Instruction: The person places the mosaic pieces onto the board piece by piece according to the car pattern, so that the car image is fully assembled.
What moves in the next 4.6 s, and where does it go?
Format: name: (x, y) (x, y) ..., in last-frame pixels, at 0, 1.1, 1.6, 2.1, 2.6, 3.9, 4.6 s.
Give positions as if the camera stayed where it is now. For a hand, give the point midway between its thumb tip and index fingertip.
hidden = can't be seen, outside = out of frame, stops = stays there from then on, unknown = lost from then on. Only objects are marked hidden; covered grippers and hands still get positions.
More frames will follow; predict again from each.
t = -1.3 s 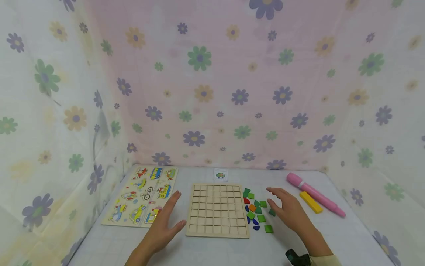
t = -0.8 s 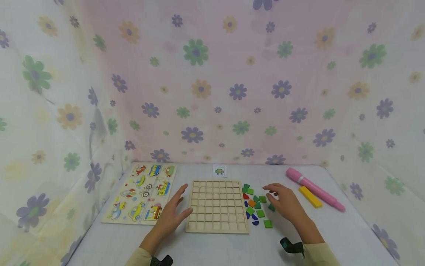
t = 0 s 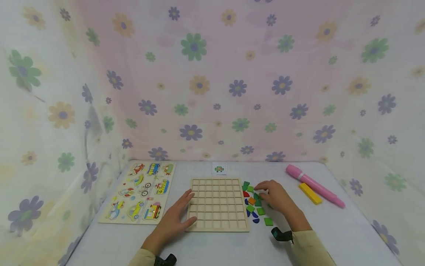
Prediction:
dark green quarter-circle tile: (256, 197) (255, 195) (255, 195) (252, 191) (240, 188) (219, 186) (211, 192)
right hand: (261, 194) (259, 197) (259, 197) (256, 192) (244, 190) (222, 188) (213, 193)

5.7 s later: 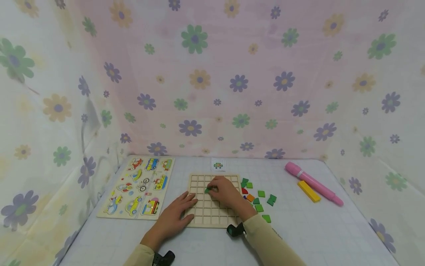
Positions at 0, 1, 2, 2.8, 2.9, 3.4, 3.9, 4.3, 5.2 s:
light green square tile: (250, 185) hidden (249, 185) (247, 183) (247, 182) (241, 181) (230, 184) (220, 184) (214, 190)
right hand: (211, 191) (250, 179) (254, 186) (252, 184) (251, 183) (245, 183) (234, 186) (224, 186) (218, 191)

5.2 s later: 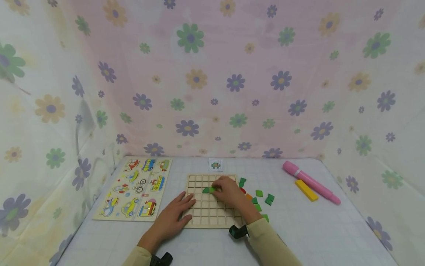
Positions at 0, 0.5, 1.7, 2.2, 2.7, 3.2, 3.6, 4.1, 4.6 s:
dark green quarter-circle tile: (243, 180) (243, 180) (242, 180) (242, 179) (248, 177) (250, 178) (248, 176) (239, 175) (231, 179)
right hand: (216, 191) (216, 191) (246, 179) (246, 180) (252, 179) (252, 181) (249, 179) (241, 178) (233, 181)

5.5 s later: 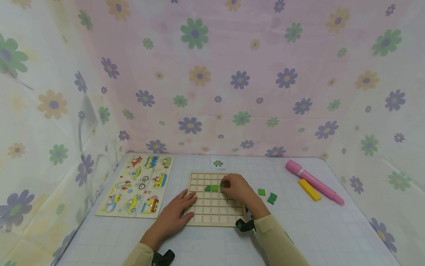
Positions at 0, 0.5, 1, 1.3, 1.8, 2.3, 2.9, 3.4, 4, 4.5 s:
dark green quarter-circle tile: (244, 183) (244, 183) (244, 183) (244, 183) (244, 183) (246, 183) (249, 180) (251, 177) (249, 181) (241, 176)
right hand: (224, 188) (224, 189) (224, 188) (237, 178) (250, 182) (251, 183) (253, 182) (251, 180) (253, 183) (245, 176)

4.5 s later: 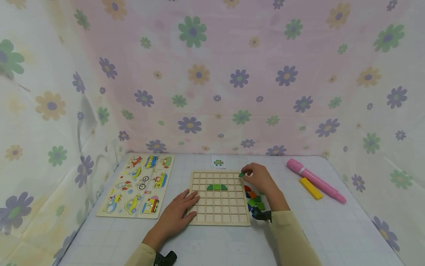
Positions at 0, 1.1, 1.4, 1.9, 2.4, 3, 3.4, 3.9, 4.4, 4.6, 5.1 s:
dark green quarter-circle tile: (242, 175) (212, 186) (208, 188) (203, 192) stops
right hand: (246, 176) (217, 188) (211, 190) (206, 193) (205, 195) (210, 193) (242, 184) (265, 185) (268, 192) stops

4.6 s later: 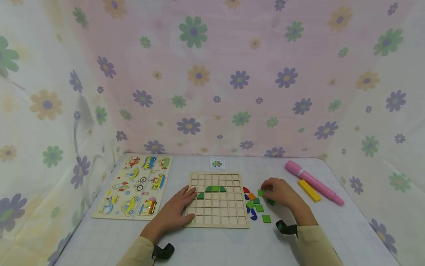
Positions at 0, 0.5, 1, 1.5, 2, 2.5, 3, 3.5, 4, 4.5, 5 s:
light green square tile: (261, 193) (260, 192) (260, 191) (253, 186) (238, 182) (227, 184) (220, 187) (217, 189) (214, 190) (212, 194) (210, 195)
right hand: (266, 195) (265, 194) (264, 193) (257, 188) (242, 184) (231, 187) (224, 189) (222, 190) (218, 191) (215, 195) (214, 196)

